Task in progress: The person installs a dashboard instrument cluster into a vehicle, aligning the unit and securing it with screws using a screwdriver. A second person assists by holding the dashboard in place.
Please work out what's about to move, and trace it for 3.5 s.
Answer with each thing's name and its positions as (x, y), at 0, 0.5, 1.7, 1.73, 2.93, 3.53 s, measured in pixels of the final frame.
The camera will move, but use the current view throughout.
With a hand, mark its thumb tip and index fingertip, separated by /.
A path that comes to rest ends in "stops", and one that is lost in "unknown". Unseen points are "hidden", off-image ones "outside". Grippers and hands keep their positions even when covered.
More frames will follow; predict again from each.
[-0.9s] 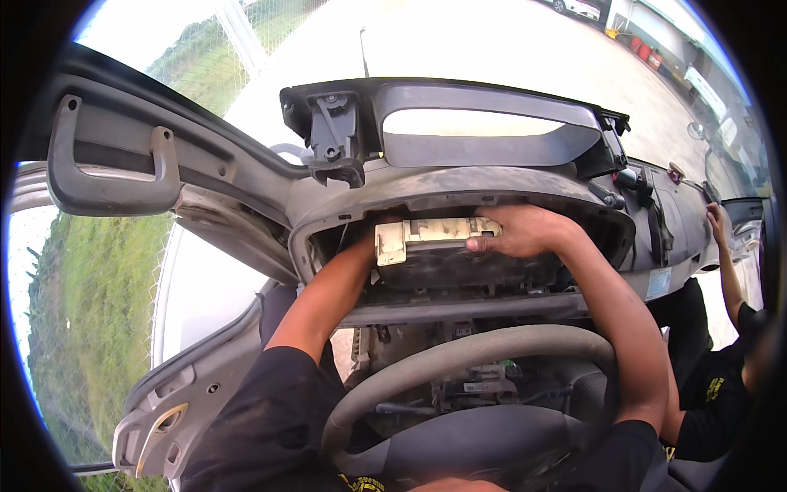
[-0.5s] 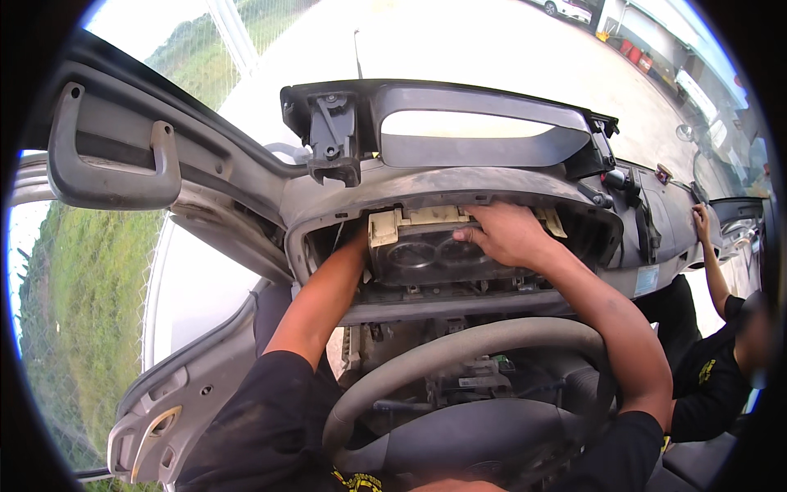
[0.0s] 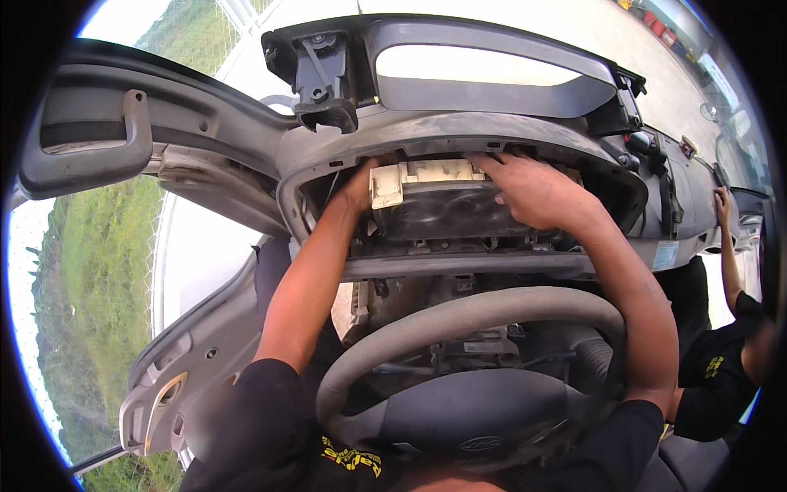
cream and black instrument cluster: (465, 200) (465, 201) (464, 214) (464, 220) (486, 176) (467, 191)
left hand: (397, 165)/(405, 168) (394, 168)/(407, 170) (368, 206)/(383, 204) (372, 208)/(385, 206) (341, 199)/(354, 201) (336, 202)/(350, 197)
right hand: (507, 200)/(482, 157) (513, 201)/(486, 158) (528, 238)/(519, 180) (537, 244)/(529, 189) (538, 211)/(514, 187) (537, 207)/(517, 188)

